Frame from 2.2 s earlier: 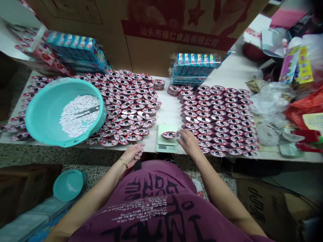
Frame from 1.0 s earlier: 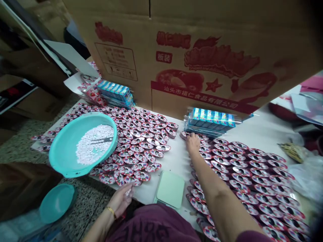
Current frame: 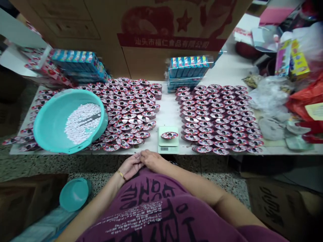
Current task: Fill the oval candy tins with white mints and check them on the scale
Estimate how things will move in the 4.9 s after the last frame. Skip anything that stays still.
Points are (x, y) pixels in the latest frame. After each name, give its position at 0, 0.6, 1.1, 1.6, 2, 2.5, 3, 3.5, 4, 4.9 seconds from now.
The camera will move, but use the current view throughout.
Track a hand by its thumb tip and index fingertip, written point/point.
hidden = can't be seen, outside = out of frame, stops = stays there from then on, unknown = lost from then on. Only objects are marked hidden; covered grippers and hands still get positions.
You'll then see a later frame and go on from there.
oval pink candy tin: (170, 135) (170, 135) (167, 135) (169, 135) (169, 135) (165, 136) (159, 101) stops
oval pink candy tin: (203, 149) (203, 149) (203, 149) (203, 149) (203, 149) (203, 149) (203, 149) (203, 149) (199, 149) (165, 139)
left hand: (141, 160)/(144, 152) (141, 158)/(143, 155) (145, 149)/(150, 148) (143, 150)/(148, 148) (142, 151)/(146, 148) (124, 133)/(126, 137) (84, 131)/(83, 130) (98, 128)/(97, 125) (100, 127)/(98, 127) (75, 133)/(74, 138)
right hand: (142, 162)/(141, 162) (144, 160)/(141, 158) (170, 136)/(166, 134) unknown

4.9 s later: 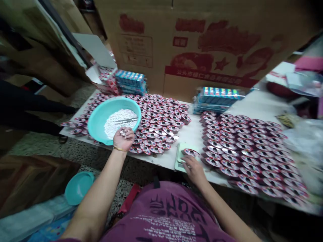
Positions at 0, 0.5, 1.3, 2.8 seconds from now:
oval pink candy tin: (191, 153) (194, 152) (196, 156) (178, 151)
handful of white mints: (124, 133) (158, 171) hidden (173, 162)
left hand: (125, 128)/(124, 132) (161, 163)/(165, 161) (195, 156)/(193, 158) (175, 153)/(173, 157)
right hand: (184, 163)/(181, 159) (163, 171)/(161, 169) (199, 151)/(195, 145) (207, 154)/(204, 156)

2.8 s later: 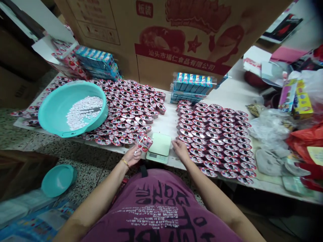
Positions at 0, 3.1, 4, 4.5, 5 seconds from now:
oval pink candy tin: (144, 143) (161, 141) (154, 147) (162, 144) (160, 144)
left hand: (139, 145)/(138, 149) (120, 115)/(117, 108) (155, 149)/(154, 140) (159, 147)/(159, 141) (148, 137)/(153, 140)
right hand: (171, 145)/(170, 146) (162, 137)/(162, 139) (160, 135)/(156, 141) unknown

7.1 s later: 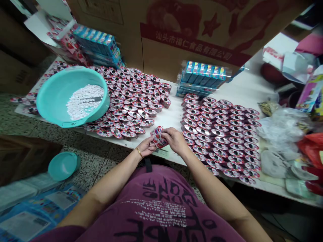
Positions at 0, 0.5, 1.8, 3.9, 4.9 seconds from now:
oval pink candy tin: (159, 137) (162, 136) (165, 105) stops
handful of white mints: hidden hidden hidden (84, 105) (134, 146)
left hand: (154, 136)/(157, 136) (156, 136)/(158, 136) (92, 108)/(85, 106) (89, 101)/(87, 101) (132, 138)/(134, 138)
right hand: (164, 135)/(160, 133) (164, 140)/(163, 140) (177, 144)/(176, 138) (163, 138)/(162, 138) (144, 156)/(141, 152)

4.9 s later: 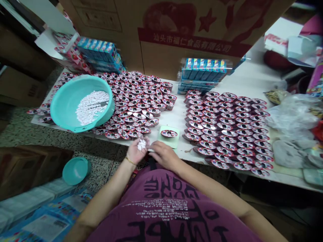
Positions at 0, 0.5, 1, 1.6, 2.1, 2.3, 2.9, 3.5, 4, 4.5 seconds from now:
oval pink candy tin: (169, 134) (166, 133) (167, 136) (166, 134) (166, 133) (168, 134) (170, 137) (169, 136) (163, 112) (164, 113)
handful of white mints: (142, 145) (146, 154) hidden hidden hidden (152, 148) (148, 140) (146, 144) (130, 152) (143, 143)
left hand: (140, 138)/(141, 137) (150, 145)/(152, 144) (164, 138)/(162, 144) (162, 135)/(162, 139) (161, 136)/(161, 138) (155, 139)/(157, 140) (149, 133)/(150, 135) (148, 139)/(150, 136) (131, 147)/(132, 142) (144, 140)/(146, 137)
right hand: (153, 153)/(149, 150) (167, 136)/(164, 128) (172, 132)/(169, 130) (176, 127)/(169, 129) (167, 137)/(170, 138) (170, 138)/(172, 139) (172, 131)/(167, 128) (171, 142)/(171, 132) (167, 115)/(165, 108) (194, 137)/(195, 134)

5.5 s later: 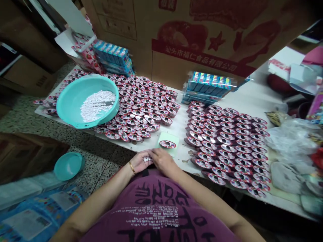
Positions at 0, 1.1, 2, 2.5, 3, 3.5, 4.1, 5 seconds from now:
oval pink candy tin: (168, 144) (165, 143) (165, 148) (167, 142) (170, 143) (169, 144) (167, 140) (166, 118)
handful of white mints: (147, 159) (143, 160) (150, 155) (154, 153) (146, 153) (137, 152) (135, 155) (125, 156)
left hand: (151, 156)/(153, 151) (147, 153)/(150, 153) (162, 149)/(157, 153) (159, 146)/(159, 147) unknown
right hand: (154, 158)/(151, 152) (165, 147)/(164, 138) (173, 140)/(168, 143) (166, 145)/(168, 146) (153, 154)/(150, 150) (173, 148)/(175, 138) (171, 144)/(170, 136) (195, 113)/(194, 110)

